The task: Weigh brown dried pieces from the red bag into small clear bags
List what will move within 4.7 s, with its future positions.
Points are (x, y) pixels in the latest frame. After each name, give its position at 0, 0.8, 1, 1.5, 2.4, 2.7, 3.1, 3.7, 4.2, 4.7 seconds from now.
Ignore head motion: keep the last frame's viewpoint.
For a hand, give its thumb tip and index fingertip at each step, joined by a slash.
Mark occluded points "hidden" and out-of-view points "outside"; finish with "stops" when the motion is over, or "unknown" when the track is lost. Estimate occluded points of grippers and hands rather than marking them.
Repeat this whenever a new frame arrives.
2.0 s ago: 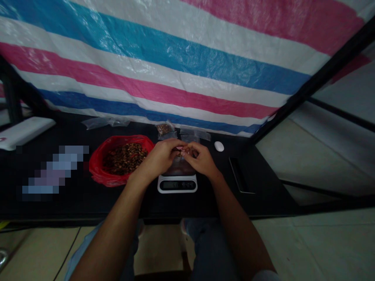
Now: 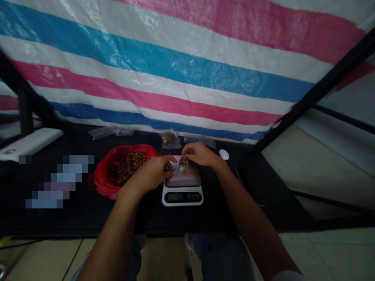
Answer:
left hand: (170, 172)/(177, 166) (182, 166)/(189, 161) (181, 163)/(186, 161) unknown
right hand: (184, 155)/(182, 156) (187, 159)/(183, 158) (186, 159)/(183, 159) (187, 158)/(184, 161) (190, 151)/(188, 156) (190, 150)/(189, 155) (188, 152)/(187, 157) (188, 152)/(187, 156) (185, 158)/(185, 153) (188, 159)/(187, 159)

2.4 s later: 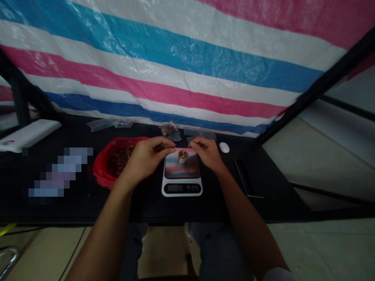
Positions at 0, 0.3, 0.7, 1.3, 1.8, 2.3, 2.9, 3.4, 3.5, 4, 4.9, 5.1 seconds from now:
small clear zip bag: (173, 137) (173, 137) (173, 137) (173, 137) (173, 137) (173, 137) (173, 137) (173, 137) (180, 132) (182, 130) (177, 152) (177, 150)
left hand: (175, 149)/(176, 148) (186, 151)/(188, 151) (187, 153)/(190, 152) (181, 150)/(187, 150) (183, 142)/(183, 139) (174, 139)/(175, 137) (177, 141)/(177, 141) (179, 137)/(182, 134) (178, 141)/(180, 137) (183, 135)/(181, 133) (181, 154)/(183, 134) (180, 154)/(179, 131)
right hand: (189, 143)/(188, 148) (190, 142)/(189, 148) (188, 144)/(187, 149) (187, 144)/(187, 149) (184, 150)/(184, 145) (188, 151)/(187, 151) (186, 154)/(183, 154) (195, 141)/(193, 147) (195, 141)/(192, 147) (194, 143)/(191, 147) (181, 152)/(179, 153) (183, 149)/(181, 151)

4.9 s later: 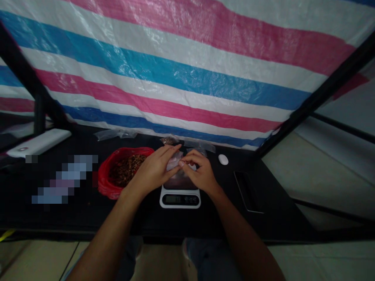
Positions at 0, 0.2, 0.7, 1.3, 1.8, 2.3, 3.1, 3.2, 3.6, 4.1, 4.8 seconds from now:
small clear plastic measuring scoop: (181, 171) (181, 171) (181, 171) (183, 167) (183, 167) (183, 165) (184, 160) (184, 160) (186, 158) (187, 160) (186, 170)
small clear zip bag: (174, 162) (174, 159) (168, 163) (173, 168) (174, 168) (174, 169) (175, 166) (175, 166) (176, 164) (173, 162) (178, 144)
left hand: (180, 164)/(183, 145) (180, 164)/(179, 143) (175, 165)/(174, 151) (174, 173)/(176, 155) (177, 174)/(179, 159) (178, 173)/(180, 156) (181, 170)/(182, 153) (181, 170)/(182, 152) (182, 169)/(183, 149) (179, 166)/(181, 148) (180, 144)/(180, 136)
right hand: (180, 163)/(179, 164) (182, 160)/(180, 162) (187, 163)/(185, 152) (185, 171)/(182, 164) (184, 171)/(181, 163) (183, 170)/(179, 162) (183, 165)/(181, 155) (182, 165)/(180, 155) (185, 161)/(183, 148) (187, 165)/(184, 148) (186, 163)/(184, 157)

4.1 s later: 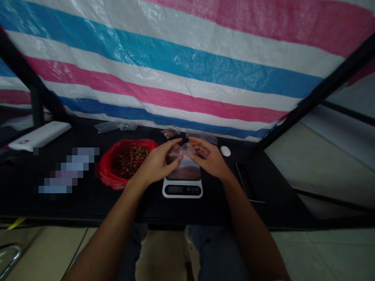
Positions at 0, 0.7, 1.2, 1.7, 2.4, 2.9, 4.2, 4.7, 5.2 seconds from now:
small clear plastic measuring scoop: (189, 151) (188, 162) stops
small clear zip bag: (175, 153) (180, 135) (173, 145) stops
left hand: (181, 157)/(182, 139) (182, 135)/(181, 127) (167, 146)/(169, 141) (160, 144)/(165, 133) (144, 166)/(150, 159) (153, 164)/(158, 163) (150, 163)/(156, 162) (153, 158)/(157, 157) (187, 158)/(193, 156)
right hand: (189, 156)/(186, 139) (188, 154)/(186, 148) (191, 154)/(191, 154) (196, 162)/(202, 167) (196, 157)/(199, 162) (196, 157)/(198, 162) (197, 156)/(198, 162) (199, 149)/(202, 155) (198, 149)/(200, 155)

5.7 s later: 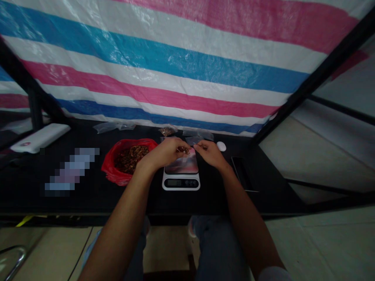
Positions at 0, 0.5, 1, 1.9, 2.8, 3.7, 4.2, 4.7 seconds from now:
left hand: (186, 154)/(192, 152) (178, 148)/(183, 148) (145, 166)/(151, 164) (155, 160)/(159, 160) (160, 151)/(164, 151) (188, 155)/(191, 153) (188, 156)/(194, 156) (190, 156)/(196, 153)
right hand: (194, 145)/(196, 151) (193, 147)/(193, 150) (186, 154)/(182, 155) (190, 150)/(187, 151) stops

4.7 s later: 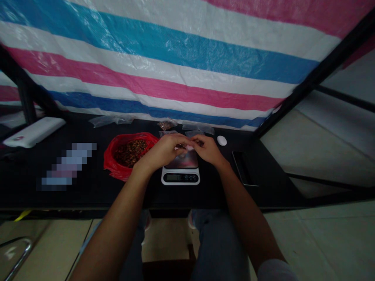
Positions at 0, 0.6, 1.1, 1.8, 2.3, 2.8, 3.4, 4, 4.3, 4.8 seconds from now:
red plastic bag of brown dried pieces: (131, 155) (134, 155) (139, 150) stops
left hand: (189, 150)/(196, 147) (151, 144)/(158, 134) (145, 132)/(150, 128) (149, 155)/(155, 152) (151, 155)/(156, 154) (150, 153)/(155, 152) (168, 146)/(171, 145) (181, 148)/(188, 152) (184, 147)/(192, 147) (180, 143)/(186, 144)

